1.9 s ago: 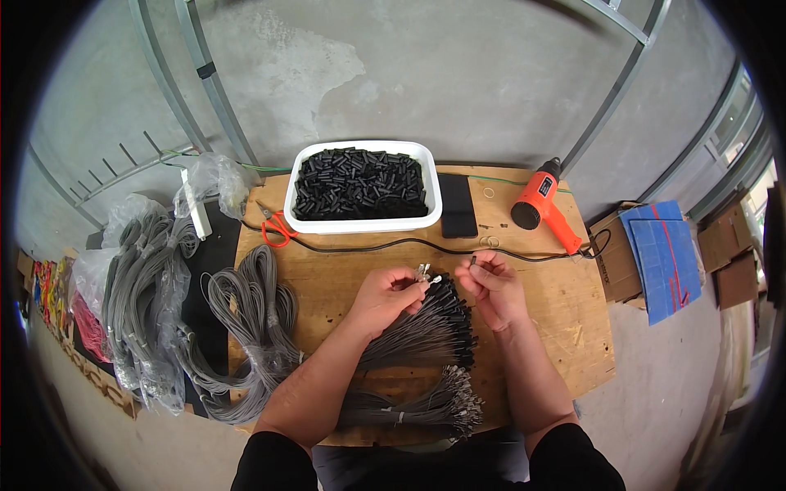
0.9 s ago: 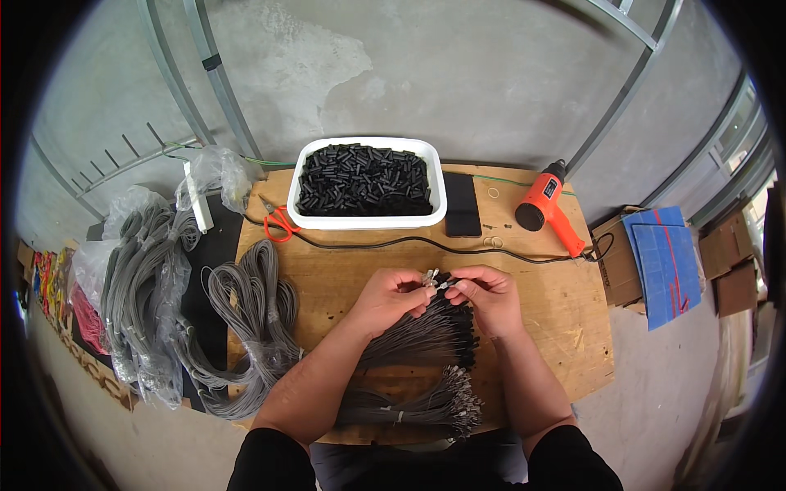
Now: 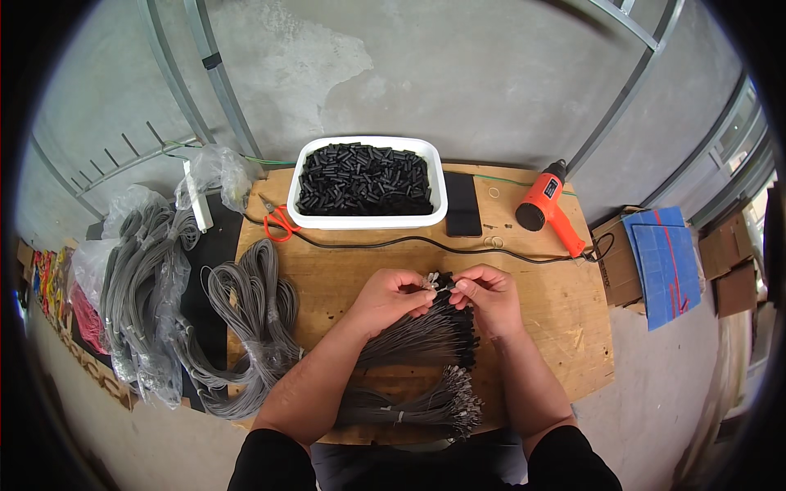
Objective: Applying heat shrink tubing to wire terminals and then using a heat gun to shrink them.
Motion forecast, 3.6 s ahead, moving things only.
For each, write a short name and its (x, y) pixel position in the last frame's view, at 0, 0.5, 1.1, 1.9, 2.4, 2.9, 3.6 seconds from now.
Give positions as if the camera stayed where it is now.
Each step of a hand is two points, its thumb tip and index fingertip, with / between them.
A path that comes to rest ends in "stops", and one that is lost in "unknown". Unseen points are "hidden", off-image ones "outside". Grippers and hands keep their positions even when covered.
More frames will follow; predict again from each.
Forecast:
small bunch of grey wires with terminals: (425, 290) (424, 291) (428, 296) (411, 264) (420, 268) stops
handful of black heat shrink sleeves: hidden hidden hidden hidden hidden (398, 182) (432, 167)
left hand: (432, 292)/(432, 295) (433, 297)/(431, 299) (437, 303)/(434, 302) (419, 264)/(426, 263) (430, 267)/(435, 270) unknown
right hand: (462, 280)/(456, 278) (463, 278)/(455, 283) (471, 271)/(461, 285) (455, 270)/(453, 252) (390, 208)/(386, 182) (388, 177)/(387, 175) (423, 144)/(416, 152)

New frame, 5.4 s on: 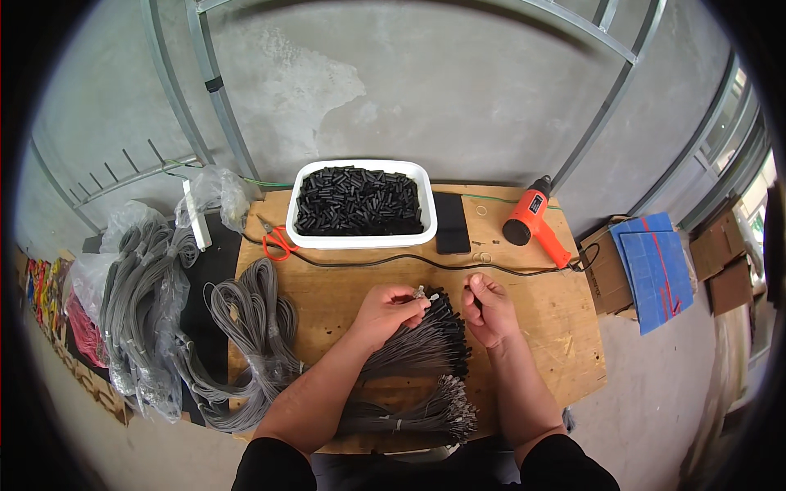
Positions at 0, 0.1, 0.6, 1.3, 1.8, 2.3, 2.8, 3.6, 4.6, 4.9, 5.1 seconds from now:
handful of black heat shrink sleeves: (475, 302) (471, 310) (466, 307) (467, 309) (468, 308) (466, 319) (471, 315) (468, 308) (469, 317) (468, 311) (468, 309)
right hand: (473, 280)/(465, 280) (464, 287)/(457, 287) (449, 301)/(448, 293) (448, 304)/(447, 297) (452, 301)/(451, 295) (459, 295)/(453, 300) (461, 293)/(457, 297) (448, 308)/(445, 304) (460, 296)/(450, 289) (454, 300)/(451, 291) (452, 301)/(449, 294)

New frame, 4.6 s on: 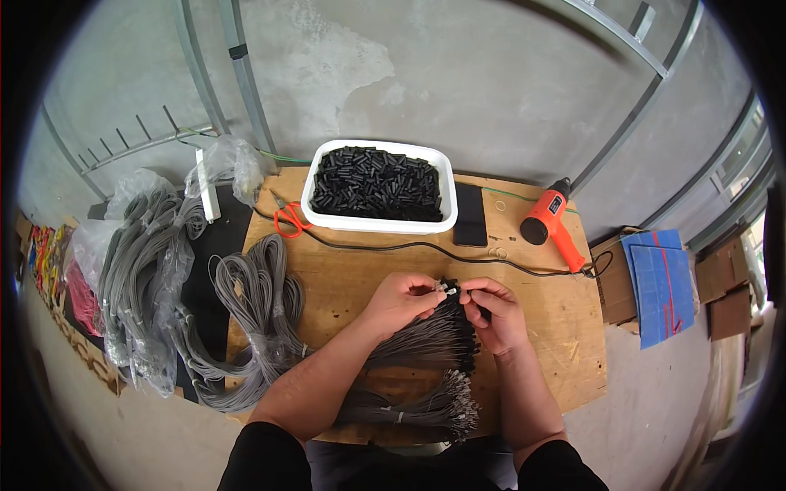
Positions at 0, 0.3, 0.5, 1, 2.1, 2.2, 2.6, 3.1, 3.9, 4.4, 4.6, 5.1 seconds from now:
right hand: (475, 289)/(466, 281) (469, 292)/(466, 283) (468, 293)/(465, 286) (463, 298)/(462, 288) (481, 285)/(471, 284) (483, 285)/(471, 288) (474, 291)/(467, 292) (490, 278)/(485, 283) (554, 248)/(568, 235) (554, 251)/(565, 235) (559, 236)/(565, 231) (476, 283)/(470, 271)

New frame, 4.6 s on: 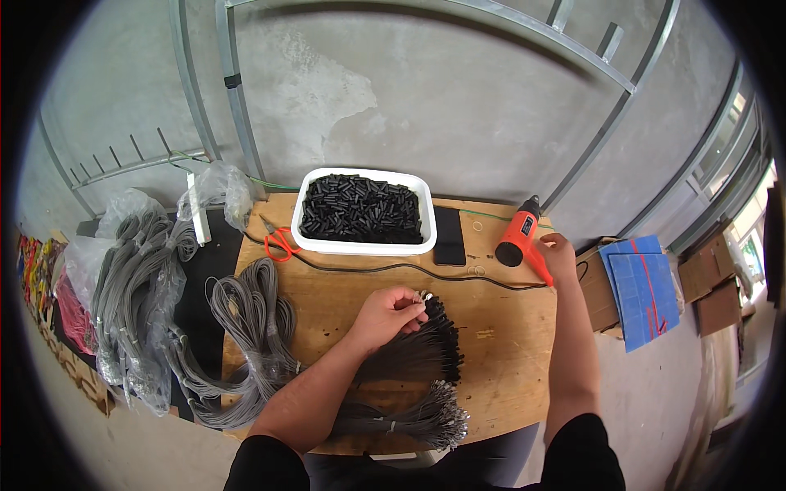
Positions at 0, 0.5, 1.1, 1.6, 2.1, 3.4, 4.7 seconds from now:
small bunch of grey wires with terminals: (416, 303) (419, 307) (420, 315) (422, 319) (422, 320) (421, 317) (418, 312)
handful of black heat shrink sleeves: hidden (461, 311) (462, 317) (465, 318) (465, 318) (462, 330) (478, 310)
left hand: (420, 306)/(422, 306) (422, 310)/(422, 310) (424, 318)/(421, 318) (426, 320)/(424, 320) (425, 324)/(423, 324) (424, 319)/(424, 320) (422, 314)/(423, 313)
right hand: (532, 250)/(539, 245) (454, 299)/(448, 288) (445, 315)/(443, 304) (445, 313)/(441, 302) (442, 315)/(439, 308) (450, 309)/(446, 311) (477, 293)/(476, 286)

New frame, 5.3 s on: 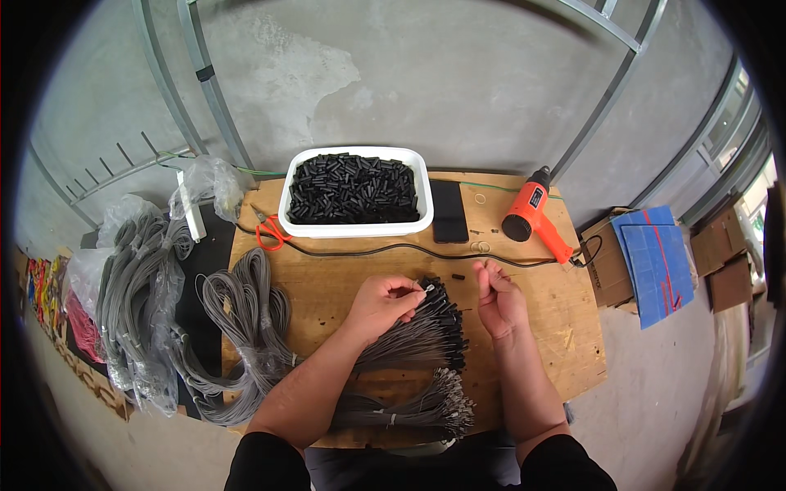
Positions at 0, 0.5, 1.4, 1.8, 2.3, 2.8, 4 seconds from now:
handful of black heat shrink sleeves: (489, 284) (469, 274) (445, 295) (443, 296) (445, 296) (443, 299) hidden
right hand: (490, 268)/(486, 261) (477, 274)/(473, 267) (446, 295)/(441, 286) (446, 294)/(442, 290) (454, 287)/(449, 288) (454, 289)/(448, 293) (462, 279)/(465, 273)

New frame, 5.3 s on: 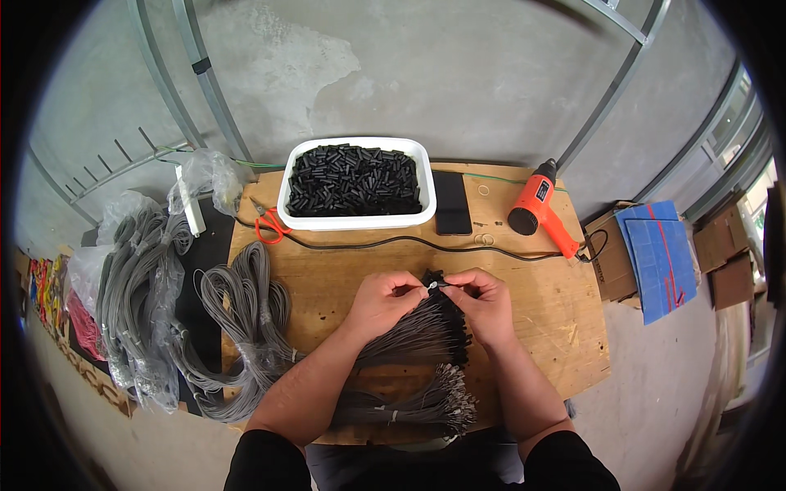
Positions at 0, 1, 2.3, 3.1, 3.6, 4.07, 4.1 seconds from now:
orange heat gun: (537, 206) (537, 206) (537, 206) (537, 206) (536, 206) (596, 198) (612, 200)
right hand: (448, 292)/(447, 281) (453, 285)/(452, 280) (455, 287)/(450, 290) (491, 223)/(476, 220) (543, 227)/(557, 207) (590, 229)/(601, 215) (603, 233)/(614, 218)

